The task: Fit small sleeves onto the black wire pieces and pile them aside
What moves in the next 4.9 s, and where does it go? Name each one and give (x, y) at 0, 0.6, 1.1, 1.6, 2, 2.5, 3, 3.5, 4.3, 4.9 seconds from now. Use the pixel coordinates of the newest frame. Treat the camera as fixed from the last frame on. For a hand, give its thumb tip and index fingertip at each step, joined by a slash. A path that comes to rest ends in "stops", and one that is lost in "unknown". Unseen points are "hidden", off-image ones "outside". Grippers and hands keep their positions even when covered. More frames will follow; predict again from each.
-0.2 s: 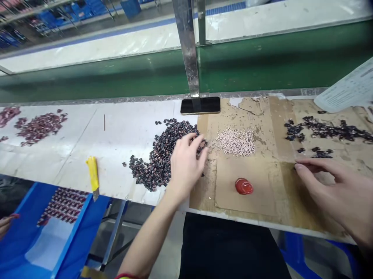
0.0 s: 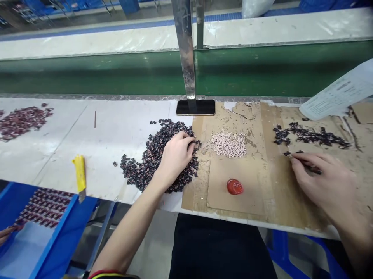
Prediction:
small black wire piece: hidden (191, 141) (189, 146) (225, 154) (232, 151) (238, 140) (234, 147) (244, 195) (214, 186) (243, 197)
tiny pale pink sleeve: hidden hidden hidden (241, 137) (243, 135) (240, 137) (235, 141) (246, 195) (239, 191) (252, 198)
left hand: (191, 143)/(194, 141) (190, 144)/(196, 142) (189, 145)/(190, 143) (225, 157)/(227, 154) (230, 153)/(236, 151) (238, 143)/(239, 144) (236, 146)/(235, 151) (255, 203)/(244, 204) (219, 189)/(216, 186) (244, 197)/(242, 191)
right hand: (295, 158)/(288, 159) (233, 146)/(225, 148) (231, 144)/(224, 144) (238, 139)/(242, 134) (240, 138)/(245, 132) (237, 139)/(244, 134) (236, 143)/(238, 139) (247, 198)/(244, 198) (245, 195)/(239, 192) (253, 198)/(251, 198)

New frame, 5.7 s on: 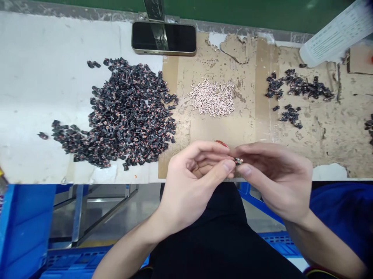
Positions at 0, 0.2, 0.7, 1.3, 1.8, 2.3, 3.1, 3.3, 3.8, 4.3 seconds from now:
small black wire piece: (238, 160) (240, 161) (242, 153) hidden hidden hidden hidden hidden hidden hidden
small black wire piece: hidden hidden hidden hidden (133, 106) (204, 112) (236, 155) (237, 160) (202, 147) (223, 156)
tiny pale pink sleeve: hidden hidden hidden hidden hidden (243, 100) (240, 154) (240, 161) (226, 153) (241, 157)
left hand: (246, 161)/(227, 156) (246, 160)/(233, 155) (233, 152)/(227, 135) (150, 106)/(153, 104) (127, 91)/(142, 92) (200, 118)/(203, 110) (235, 156)/(241, 159) (235, 163)/(239, 163) (202, 149)/(204, 149) (223, 155)/(221, 154)
right hand: (236, 165)/(240, 153) (234, 166)/(240, 160) (249, 159)/(262, 149) (243, 104)/(240, 99) (212, 98)/(207, 103) (242, 103)/(248, 96) (236, 157)/(239, 157) (238, 161)/(239, 162) (233, 156)/(226, 156) (241, 158)/(241, 160)

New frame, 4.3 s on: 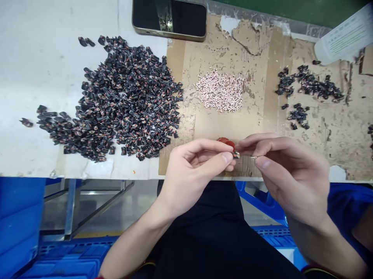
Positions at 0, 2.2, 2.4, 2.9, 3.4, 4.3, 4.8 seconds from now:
small black wire piece: hidden hidden hidden (134, 128) (264, 131) hidden hidden
tiny pale pink sleeve: hidden hidden hidden hidden (260, 132) (271, 125) (265, 133)
left hand: (234, 154)/(234, 154) (156, 145)/(159, 140) (156, 141)/(160, 140) (135, 123)/(142, 124) (246, 136)/(271, 129) (184, 137)/(194, 133) (187, 153)/(190, 158)

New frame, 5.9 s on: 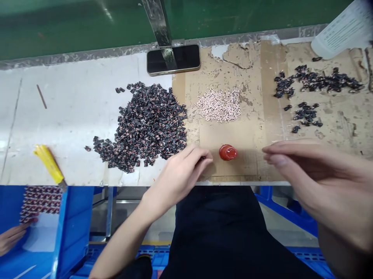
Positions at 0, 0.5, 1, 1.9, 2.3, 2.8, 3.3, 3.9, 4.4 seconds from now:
small black wire piece: hidden (234, 166) hidden hidden hidden (248, 112) (247, 132) (224, 152) (203, 155)
tiny pale pink sleeve: (265, 156) (241, 167) hidden hidden hidden hidden hidden hidden hidden
tiny pale pink sleeve: hidden hidden hidden hidden hidden (252, 108) (250, 133) (254, 151) (233, 156)
left hand: (207, 159)/(208, 162) (220, 165)/(224, 166) (192, 197)/(198, 198) (202, 200)/(206, 203) (207, 132)/(209, 136) (239, 116)/(248, 109) (239, 139)/(248, 138) (226, 154)/(220, 151) (210, 157)/(202, 151)
right hand: (265, 157)/(266, 151) (247, 170)/(247, 165) unknown

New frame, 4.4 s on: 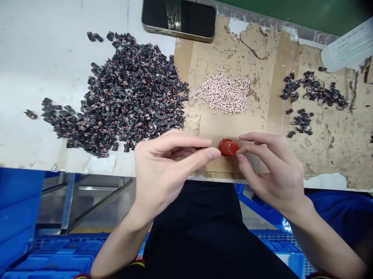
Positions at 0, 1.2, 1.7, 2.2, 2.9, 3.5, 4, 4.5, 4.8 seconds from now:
small black wire piece: (213, 147) (249, 159) hidden hidden hidden hidden hidden hidden hidden
small black wire piece: hidden hidden hidden hidden (184, 102) (270, 124) (267, 128) (238, 138) (209, 132)
tiny pale pink sleeve: (237, 153) (252, 160) hidden hidden hidden hidden hidden hidden hidden
tiny pale pink sleeve: hidden hidden hidden hidden hidden (269, 123) (267, 128) (256, 150) (238, 153)
left hand: (220, 152)/(215, 143) (251, 162)/(246, 152) (289, 168)/(248, 135) (151, 103)/(157, 106) (192, 100)/(182, 99) (260, 130)/(279, 126) (258, 133)/(268, 134) (238, 145)/(244, 136) (207, 137)/(214, 128)
right hand: (243, 157)/(238, 154) (245, 164)/(252, 158) unknown

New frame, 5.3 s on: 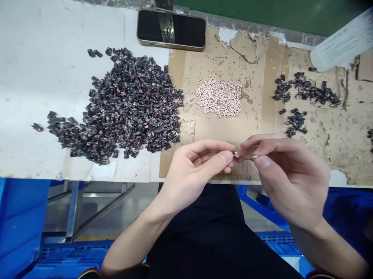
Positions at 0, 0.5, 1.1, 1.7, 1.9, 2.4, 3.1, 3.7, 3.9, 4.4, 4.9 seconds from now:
small black wire piece: (235, 155) (241, 159) (246, 161) (248, 159) (248, 163) (257, 160) hidden hidden hidden hidden hidden
small black wire piece: hidden hidden hidden hidden hidden hidden hidden (185, 120) (237, 124) (248, 142) (246, 154)
tiny pale pink sleeve: (254, 157) (245, 159) (247, 158) (250, 155) (249, 158) hidden hidden hidden hidden hidden hidden
tiny pale pink sleeve: hidden hidden hidden hidden hidden hidden hidden (229, 93) (246, 121) (250, 141) (248, 152)
left hand: (234, 154)/(238, 151) (241, 158)/(244, 157) (266, 166)/(248, 158) (262, 151)/(245, 158) (263, 157)/(251, 163) (256, 156)/(248, 148) (156, 129)/(160, 127) (189, 125)/(190, 118) (225, 133)/(240, 125) (240, 144)/(252, 145) (238, 155)/(248, 159)
right hand: (253, 158)/(256, 159) (244, 162)/(245, 161) (245, 167)/(249, 166) (243, 163)/(257, 148) (245, 166)/(261, 151) (255, 157)/(257, 152) (245, 108)/(242, 102) (229, 99)/(227, 96) (240, 127)/(246, 109) (243, 148)/(248, 138) (246, 155)/(247, 152)

